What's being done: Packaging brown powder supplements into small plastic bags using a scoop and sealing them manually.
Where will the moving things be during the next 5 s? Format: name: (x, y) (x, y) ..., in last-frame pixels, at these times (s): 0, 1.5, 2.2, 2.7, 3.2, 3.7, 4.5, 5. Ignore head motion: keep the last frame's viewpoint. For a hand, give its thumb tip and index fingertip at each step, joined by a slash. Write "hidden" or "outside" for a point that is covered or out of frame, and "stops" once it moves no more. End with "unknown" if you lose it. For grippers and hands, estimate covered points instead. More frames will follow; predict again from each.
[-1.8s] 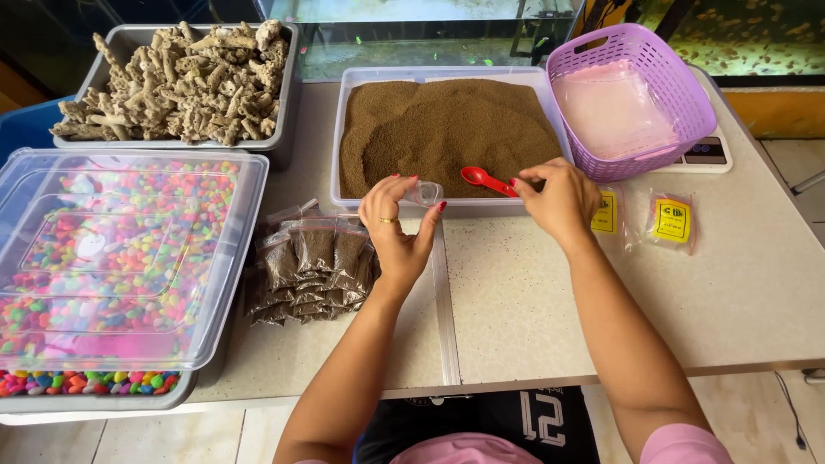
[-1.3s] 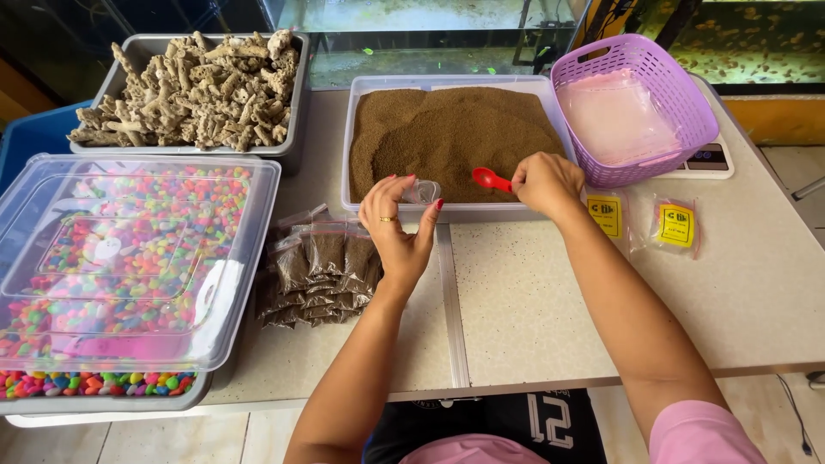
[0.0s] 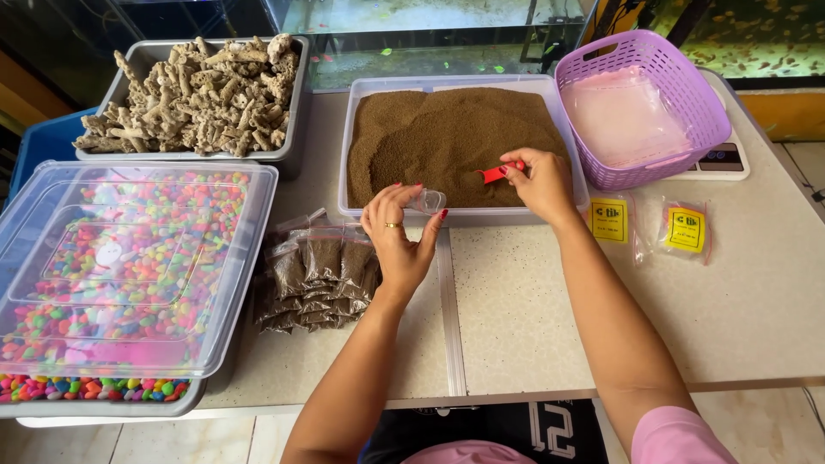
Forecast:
red plastic scoop: (498, 173) (497, 166) (506, 153) (491, 162) (487, 163) (477, 163) (499, 142) (506, 162)
small clear zip bag: (427, 202) (445, 164) (449, 177) (449, 181) (447, 182) (446, 178) (443, 165) (429, 158)
left hand: (444, 212)/(420, 191) (459, 179)/(442, 153) (465, 189)/(446, 164) (466, 193)/(450, 167) (466, 194)/(450, 168) (464, 190)/(448, 166) (460, 174)/(441, 158) (442, 163)/(425, 150)
right hand: (507, 174)/(503, 163) (519, 152)/(507, 149) (546, 140)/(537, 135) (528, 146)/(516, 143) (522, 147)/(510, 144) (507, 147)/(497, 145) (542, 130)/(530, 126) (530, 141)/(521, 144)

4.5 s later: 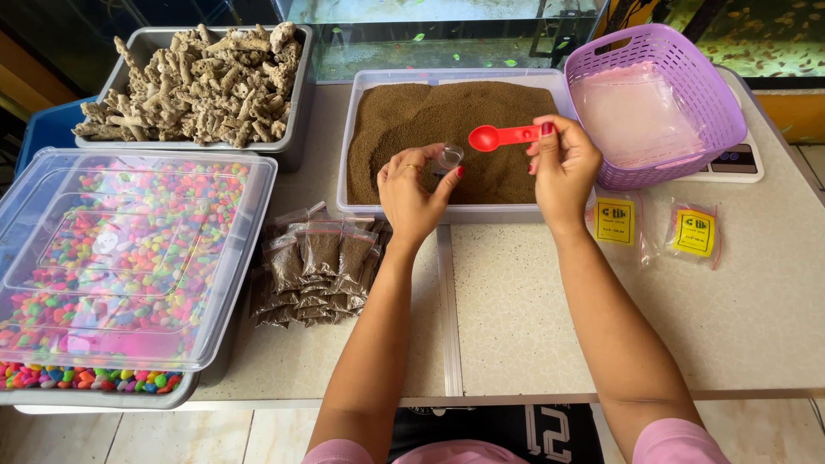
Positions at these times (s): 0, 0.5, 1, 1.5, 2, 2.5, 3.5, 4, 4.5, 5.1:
red plastic scoop: (503, 137) (511, 158) (506, 169) (506, 155) (494, 150) (480, 158) (509, 153) (500, 170) (510, 154) (509, 147)
left hand: (462, 169)/(443, 153) (443, 158)/(426, 144) (456, 167)/(433, 146) (462, 173)/(440, 146) (466, 179)/(447, 151) stops
right hand: (549, 125)/(536, 121) (536, 137)/(526, 140) (536, 151)/(523, 152) (550, 140)/(540, 138) (542, 137)/(531, 133) (516, 144)/(506, 141) (539, 138)/(529, 137) (531, 152)/(520, 153) (553, 139)/(544, 137) (556, 134)/(548, 131)

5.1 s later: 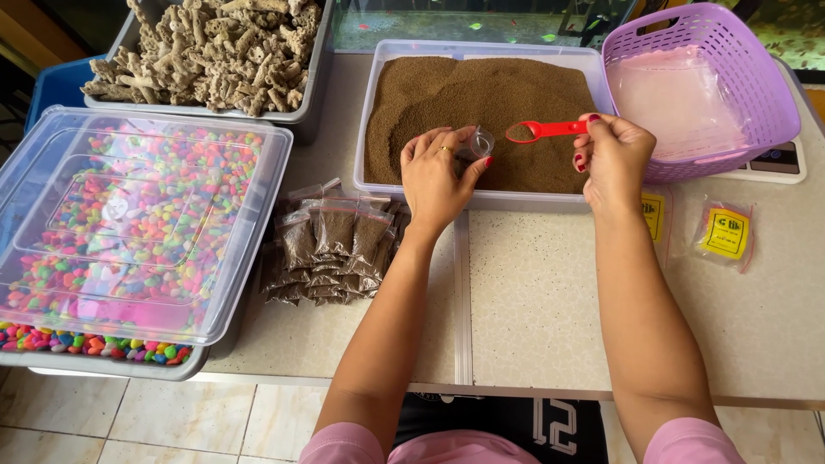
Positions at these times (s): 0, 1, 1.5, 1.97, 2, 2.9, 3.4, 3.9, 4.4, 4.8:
red plastic scoop: (540, 130) (496, 145) (541, 139) (534, 177) stops
small clear zip bag: (474, 146) (472, 151) (476, 144) (478, 143) (480, 143) (492, 232) (506, 231) stops
left hand: (489, 162)/(471, 134) (490, 165)/(472, 136) (488, 158)/(470, 134) (494, 154)/(474, 135) (496, 154)/(475, 134) (511, 236)/(487, 225) (500, 225)/(498, 223) stops
right hand: (591, 120)/(582, 115) (523, 134)/(513, 131) (575, 130)/(567, 123) (558, 185)/(557, 165) (557, 185)/(559, 162) (482, 256)/(490, 215) (494, 243)/(493, 221) (510, 228)/(508, 218) (514, 224)/(514, 219) (513, 225)/(516, 226)

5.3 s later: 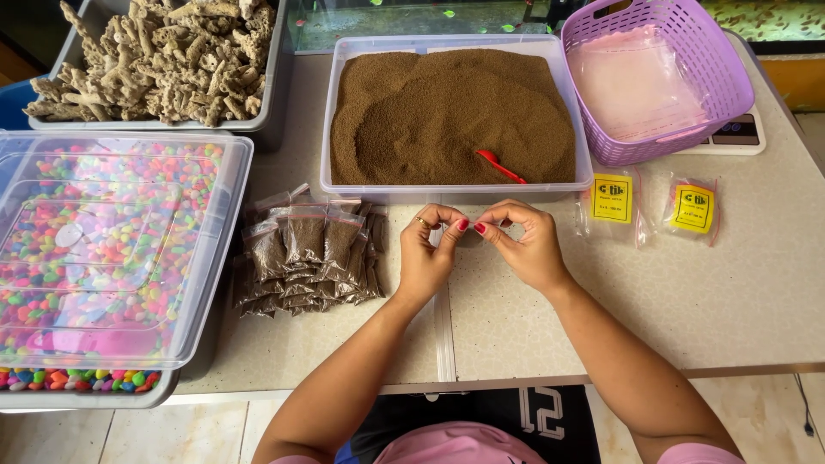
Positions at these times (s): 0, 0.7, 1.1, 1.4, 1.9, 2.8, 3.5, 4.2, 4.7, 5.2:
small clear zip bag: (470, 233) (470, 234) (475, 230) (473, 223) (473, 227) (478, 236) (481, 226) (484, 229) (482, 232) (330, 236)
left hand: (465, 219)/(464, 222) (467, 221)/(467, 224) (472, 221)/(472, 221) (493, 235)/(490, 220) (486, 238)/(482, 228) (490, 248)/(483, 243) (488, 239)/(482, 231) (487, 237)/(485, 232) (484, 246)/(480, 241) (320, 246)/(313, 242)
right hand: (476, 222)/(477, 224) (474, 221)/(471, 224) (482, 218)/(482, 221) (491, 210)/(488, 213) (483, 215)/(483, 215) (480, 217)/(479, 220) (494, 203)/(494, 203) (490, 209)/(492, 209) (493, 212)/(498, 216) (503, 208)/(505, 218)

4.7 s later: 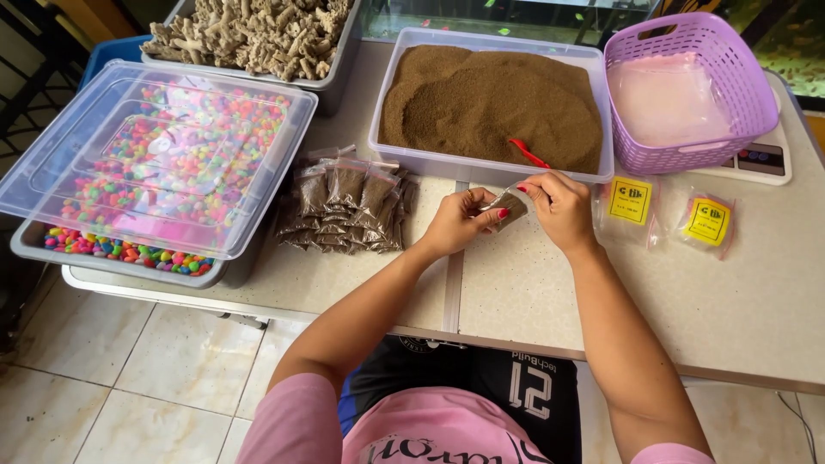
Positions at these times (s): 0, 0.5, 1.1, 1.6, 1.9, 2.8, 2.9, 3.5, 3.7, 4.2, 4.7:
small clear zip bag: (505, 209) (371, 183) (381, 189) stops
pack of zip bags with yellow label: (629, 204) (629, 204) (629, 204) (629, 204) (629, 204) (626, 196) (626, 196) (614, 194) stops
left hand: (506, 213)/(503, 210) (365, 181)/(359, 177) (351, 183)/(325, 163) (388, 190)/(361, 166) (385, 190)/(359, 163) (373, 190)/(373, 184) stops
right hand: (519, 180)/(523, 185) (529, 180)/(529, 189) (502, 207)/(504, 211) (577, 164)/(569, 170) (682, 178)/(682, 178) (672, 193)/(661, 180) (668, 196)/(661, 181) (629, 210)/(638, 188) (629, 217)/(640, 188) (652, 208)/(658, 188) (652, 210)/(654, 190)

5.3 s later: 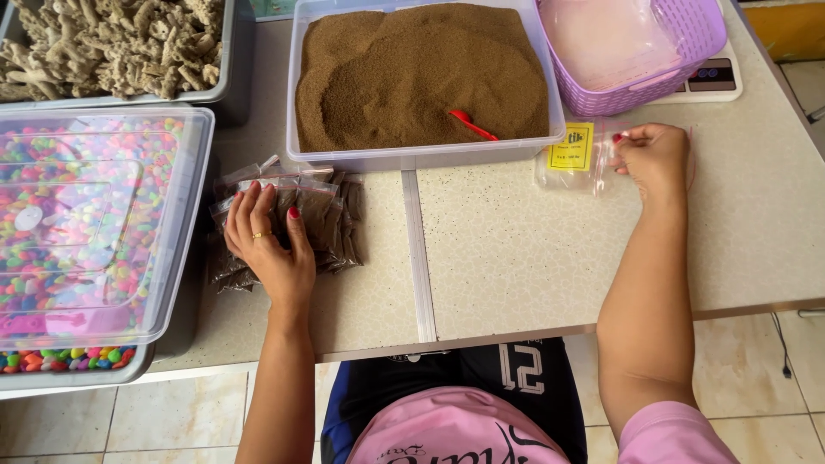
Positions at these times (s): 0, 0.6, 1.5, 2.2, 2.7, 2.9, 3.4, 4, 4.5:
small clear zip bag: (616, 150) (643, 125) (589, 173) (487, 191) (453, 183) (451, 184) (455, 190) (462, 182) (461, 177)
left hand: (289, 211)/(271, 189) (309, 215)/(264, 185) (302, 226)/(254, 196) (353, 239)/(307, 197) (471, 180)/(441, 142) (446, 181)/(438, 156) (451, 185)/(452, 185) (447, 185)/(446, 184) (449, 183)/(444, 184)
right hand: (620, 141)/(620, 138) (667, 103)/(665, 109) (590, 162)/(589, 162) (496, 187)/(491, 182) (460, 195)/(459, 184) (463, 189)/(460, 178) (459, 201)/(459, 175) (475, 173)/(474, 180) (479, 171)/(486, 169)

